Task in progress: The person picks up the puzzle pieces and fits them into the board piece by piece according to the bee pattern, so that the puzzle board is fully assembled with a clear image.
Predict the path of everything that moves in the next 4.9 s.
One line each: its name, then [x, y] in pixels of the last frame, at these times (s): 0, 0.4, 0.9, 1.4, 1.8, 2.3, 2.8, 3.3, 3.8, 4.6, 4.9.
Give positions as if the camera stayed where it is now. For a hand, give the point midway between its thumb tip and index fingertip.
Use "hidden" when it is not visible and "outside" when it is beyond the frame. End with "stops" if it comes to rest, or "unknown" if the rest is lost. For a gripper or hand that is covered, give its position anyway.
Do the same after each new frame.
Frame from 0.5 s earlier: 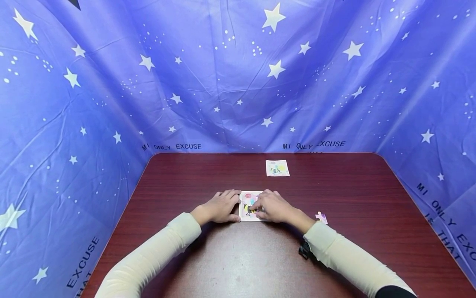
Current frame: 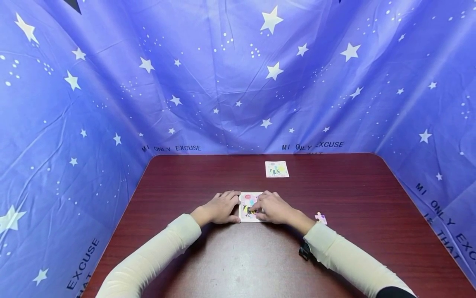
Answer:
pink and orange jigsaw piece: [321, 218] [321, 218] [321, 218] [321, 218] [321, 218] [321, 218] [321, 219] [321, 219] [319, 217] [310, 214] [303, 212]
right hand: [256, 215] [263, 211] [280, 209] [301, 210] [312, 212] [322, 215] [325, 219] [325, 220] [324, 218] [314, 215] [306, 213]

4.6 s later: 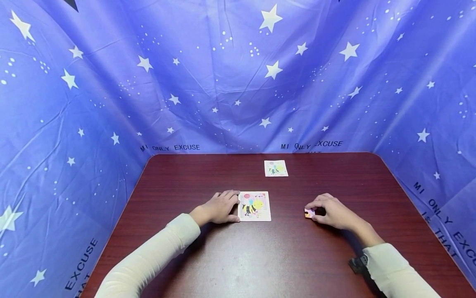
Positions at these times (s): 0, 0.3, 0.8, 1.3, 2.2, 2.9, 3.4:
pink and orange jigsaw piece: [309, 214] [302, 211] [287, 210] [275, 211] [263, 214] stops
right hand: [313, 214] [306, 212] [290, 210] [277, 212] [266, 215] stops

